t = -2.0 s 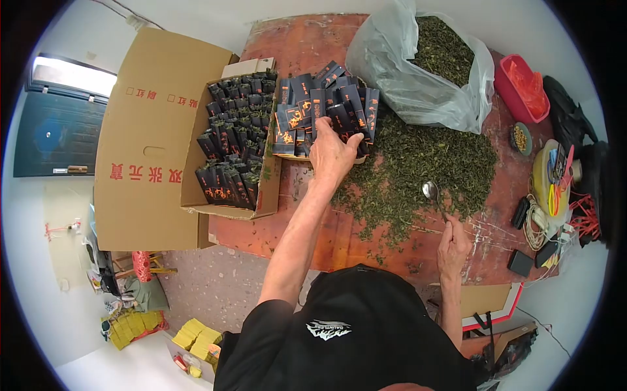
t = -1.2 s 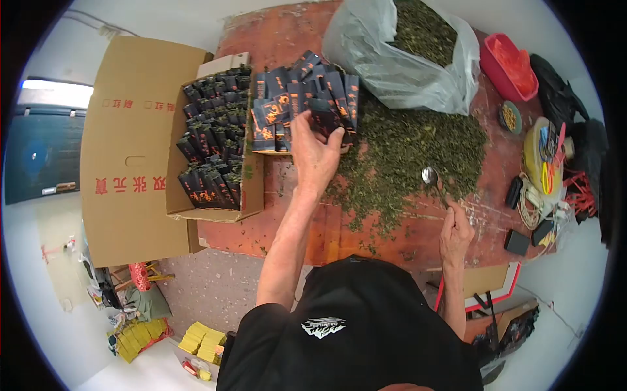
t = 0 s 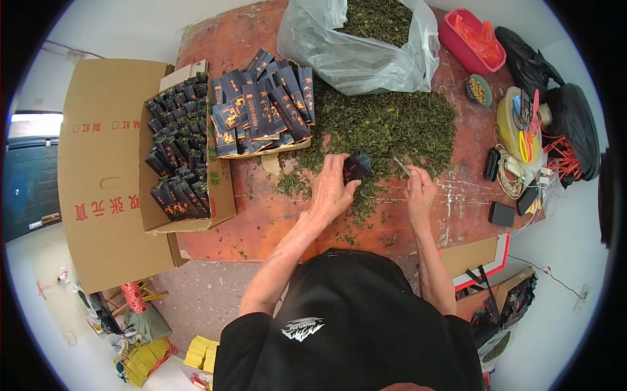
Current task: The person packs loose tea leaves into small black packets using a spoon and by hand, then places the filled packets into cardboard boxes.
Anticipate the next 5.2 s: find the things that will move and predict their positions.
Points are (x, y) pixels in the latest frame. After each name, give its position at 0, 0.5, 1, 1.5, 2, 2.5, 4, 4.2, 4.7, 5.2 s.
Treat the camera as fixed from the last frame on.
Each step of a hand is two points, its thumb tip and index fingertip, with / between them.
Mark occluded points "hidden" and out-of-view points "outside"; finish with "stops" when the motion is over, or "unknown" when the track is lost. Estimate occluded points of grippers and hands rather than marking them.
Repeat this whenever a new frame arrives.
metal spoon: (400, 164) (402, 163) (402, 163) (393, 166) (388, 161) (406, 190) (401, 164) (399, 164) (390, 164) (385, 158)
right hand: (413, 171)/(405, 167) (419, 175)/(411, 172) (425, 180)/(417, 175) (413, 183)/(409, 175) (404, 192)/(401, 178) (424, 198)/(420, 194) (422, 178)/(414, 172) (422, 179)/(414, 173) (412, 182)/(407, 174) (403, 190)/(402, 176)

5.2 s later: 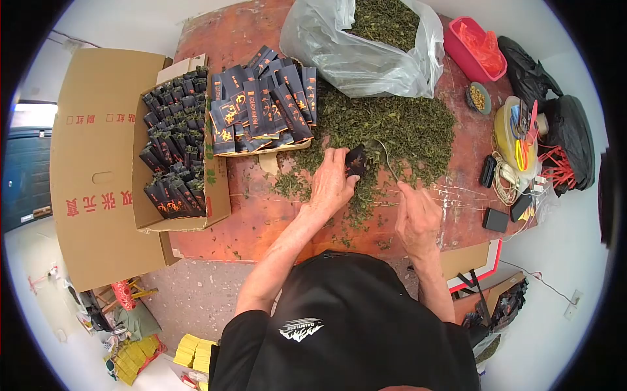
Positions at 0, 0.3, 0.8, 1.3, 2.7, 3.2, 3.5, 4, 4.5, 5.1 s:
metal spoon: (388, 163) (385, 164) (383, 165) (393, 162) (381, 168) (384, 169) (386, 171) (394, 174) (412, 177) (405, 161)
small black tea packet: (354, 163) (354, 163) (354, 163) (348, 163) (152, 197) (149, 195) (156, 199) stops
left hand: (355, 178)/(345, 151) (354, 178)/(346, 152) (354, 177)/(344, 152) (351, 178)/(339, 153) (185, 204)/(161, 186) (180, 208)/(157, 184) (169, 201)/(145, 182) (296, 127)/(266, 108) (311, 122)/(276, 105) (316, 122)/(288, 109)
right hand: (404, 195)/(404, 181) (402, 198)/(401, 184) (400, 200)/(398, 186) (414, 198)/(410, 185) (401, 186)/(397, 179) (402, 186)/(399, 180) (406, 188)/(402, 181) (413, 192)/(410, 185) (427, 193)/(423, 185) (415, 171)/(410, 165)

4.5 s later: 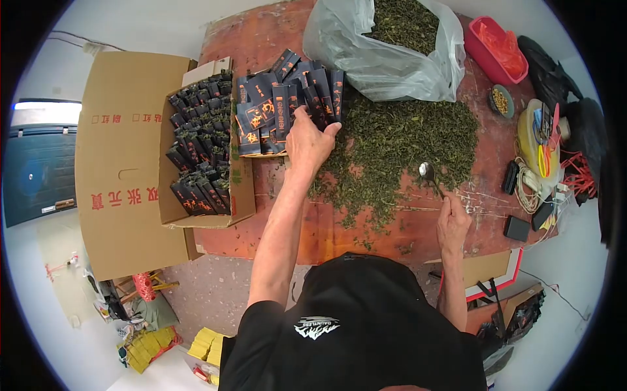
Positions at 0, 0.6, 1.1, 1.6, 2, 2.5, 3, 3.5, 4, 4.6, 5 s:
metal spoon: (434, 182) (427, 166) (426, 166) (427, 171) (430, 173) (431, 173) (422, 175) (410, 169) (414, 166) (412, 203) (405, 181)
small black tea packet: (315, 108) (321, 106) (318, 104) (321, 116) (350, 131) (381, 166) (378, 164) (380, 166) (379, 164) (364, 168) (362, 172)
left hand: (335, 125)/(300, 109) (339, 125)/(313, 112) (344, 124)/(318, 117) (341, 132)/(309, 105) (355, 154)/(334, 120) (374, 184)/(367, 156) (373, 183)/(364, 154) (374, 184)/(364, 156) (374, 184)/(363, 156) (362, 184)/(350, 156) (359, 187)/(348, 160)
right hand: (448, 199)/(445, 191) (437, 176)/(433, 170) (437, 178)/(431, 174) (440, 183)/(434, 178) (442, 184)/(436, 179) (446, 189)/(439, 182) (441, 193)/(436, 185) (424, 201)/(422, 188) (428, 203)/(426, 190) (433, 212)/(428, 210) (419, 185)/(411, 183)

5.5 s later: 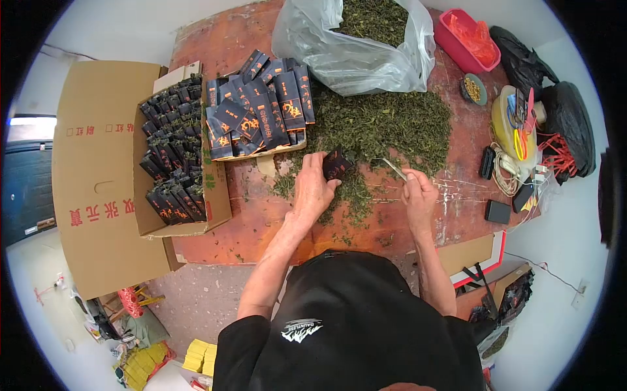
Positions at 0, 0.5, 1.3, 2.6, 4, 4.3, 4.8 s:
metal spoon: (391, 166) (396, 162) (385, 165) (372, 163) (373, 171) (369, 169) (375, 169)
small black tea packet: (336, 165) (343, 161) (352, 160) (348, 161) (155, 216) stops
left hand: (336, 181)/(323, 154) (342, 179)/(330, 151) (348, 180)/(335, 152) (347, 178)/(335, 154) (175, 215)/(153, 211) (176, 216)/(157, 213) (167, 200)/(149, 199)
right hand: (409, 175)/(401, 171) (418, 177)/(411, 172) (400, 186)/(398, 175) (395, 196)/(388, 183) (396, 186)/(391, 178) stops

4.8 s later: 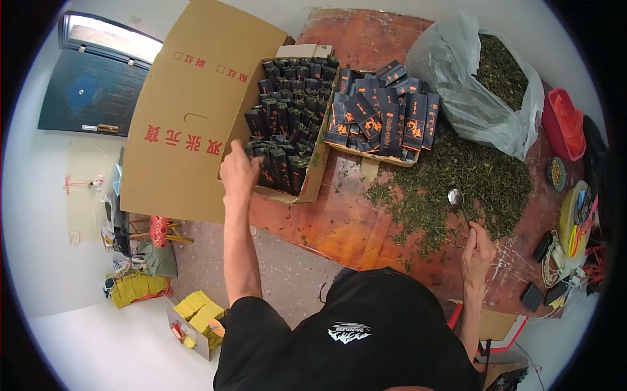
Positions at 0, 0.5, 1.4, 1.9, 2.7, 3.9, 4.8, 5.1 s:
metal spoon: (462, 212) (468, 218) (467, 217) (467, 217) (469, 221) (476, 226) (477, 212) (481, 212)
small black tea packet: (365, 116) (369, 111) (377, 108) (350, 122) hidden (430, 190) (436, 196) (440, 192)
left hand: (263, 159)/(244, 149) (376, 129)/(354, 122) (382, 125)/(368, 124) (372, 137)/(369, 108) outside (435, 204)/(427, 186) (432, 207)/(433, 181) (434, 204)/(437, 177)
right hand: (474, 231)/(473, 224) (478, 238)/(477, 231) (477, 237)/(476, 230) (475, 237)/(476, 230) (476, 240)/(477, 233) (485, 243)/(484, 237) (485, 223)/(481, 217) (488, 225)/(484, 219)

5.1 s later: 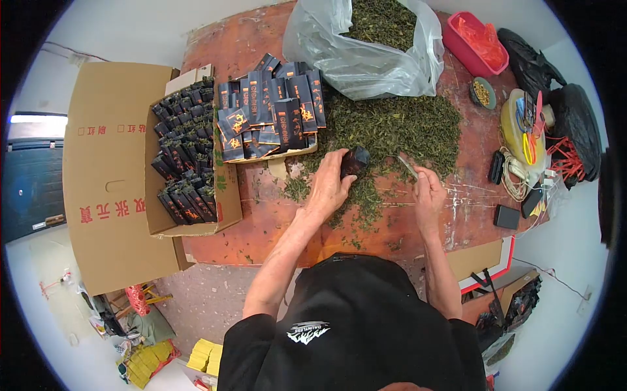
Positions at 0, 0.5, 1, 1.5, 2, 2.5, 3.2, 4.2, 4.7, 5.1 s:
metal spoon: (407, 164) (409, 166) (398, 167) (388, 161) (404, 170) (395, 172) (403, 164) (395, 165) (389, 158) (384, 160)
right hand: (420, 174)/(413, 169) (428, 178)/(420, 172) (413, 182)/(411, 174) (404, 194)/(401, 180) (420, 189)/(419, 182) (407, 176)/(402, 175) (420, 173)/(413, 169) (409, 184)/(407, 174) (408, 191)/(405, 178) (402, 192)/(399, 177)

